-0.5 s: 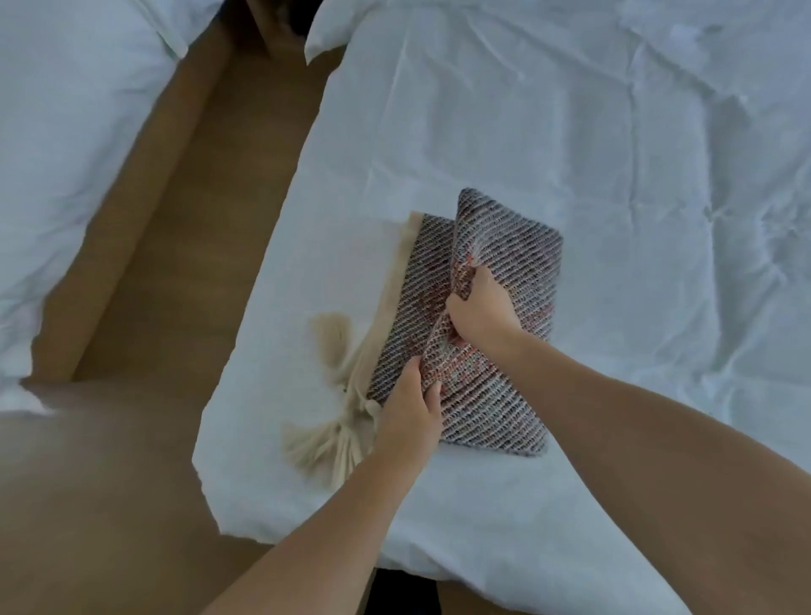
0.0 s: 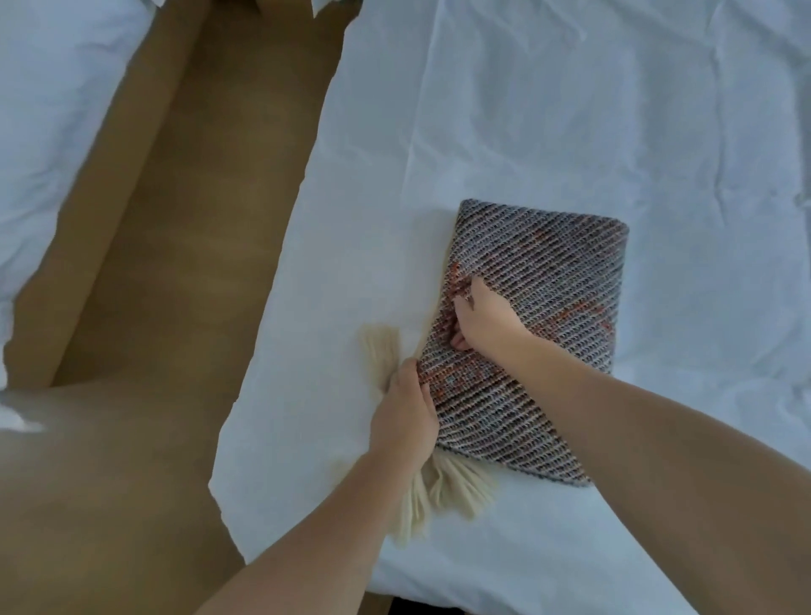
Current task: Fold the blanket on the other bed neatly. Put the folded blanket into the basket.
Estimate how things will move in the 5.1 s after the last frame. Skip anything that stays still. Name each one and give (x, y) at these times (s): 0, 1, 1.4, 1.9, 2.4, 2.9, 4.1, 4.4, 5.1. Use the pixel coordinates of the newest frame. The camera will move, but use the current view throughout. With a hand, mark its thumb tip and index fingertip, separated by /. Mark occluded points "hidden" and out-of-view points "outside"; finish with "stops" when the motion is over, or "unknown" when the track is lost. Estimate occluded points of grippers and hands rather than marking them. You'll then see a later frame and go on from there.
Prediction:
woven patterned blanket with tassels: (526, 336) (518, 346) (516, 332) (521, 337) (516, 341) (577, 358) hidden hidden hidden
left hand: (424, 378)/(419, 357) (496, 249)/(487, 213) (493, 308)/(479, 269) (496, 356)/(469, 311) (485, 294)/(438, 286) (536, 308)/(515, 290) unknown
right hand: (461, 296)/(470, 285) (567, 256)/(597, 234) (523, 326)/(554, 299) (524, 420)/(566, 391) (575, 324)/(601, 324) (648, 356)/(673, 356) unknown

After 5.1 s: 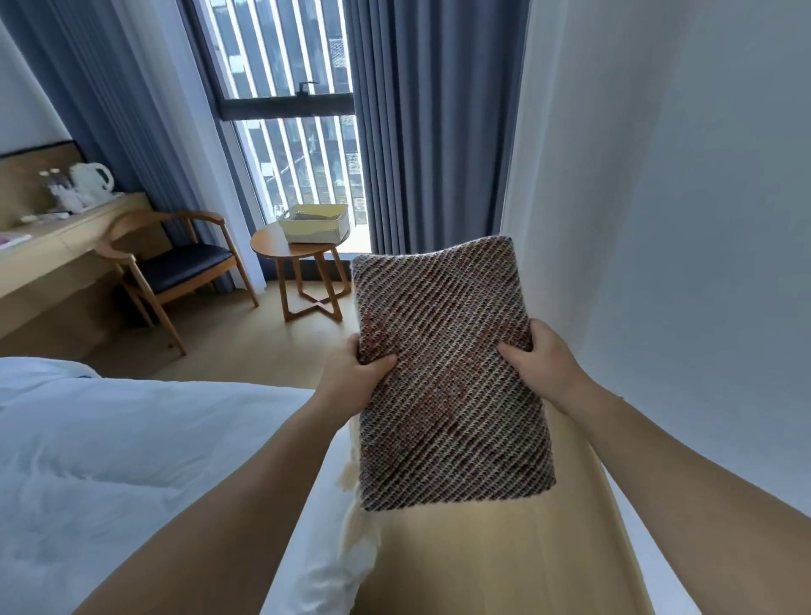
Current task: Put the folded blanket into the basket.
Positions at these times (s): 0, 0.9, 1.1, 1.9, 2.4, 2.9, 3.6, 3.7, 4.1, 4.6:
woven patterned blanket with tassels: (447, 374) (413, 233) (402, 206) (395, 176) (362, 169) (329, 157) (308, 165) (309, 176) (315, 210) (316, 210)
left hand: (397, 355)/(384, 339) (385, 222)/(376, 215) (376, 199)/(371, 191) (379, 169)/(371, 167) (346, 164)/(341, 160) (314, 151)/(308, 151) (297, 168)/(292, 171) (297, 177)/(293, 181) (301, 213)/(298, 216) (298, 205)/(286, 207)
right hand: (495, 342)/(503, 327) (435, 208)/(437, 202) (424, 188)/(425, 184) (409, 163)/(406, 160) (371, 157)/(369, 154) (339, 146)/(337, 143) (315, 158)/(313, 155) (314, 167)/(312, 164) (313, 202)/(310, 203) (303, 205)/(296, 202)

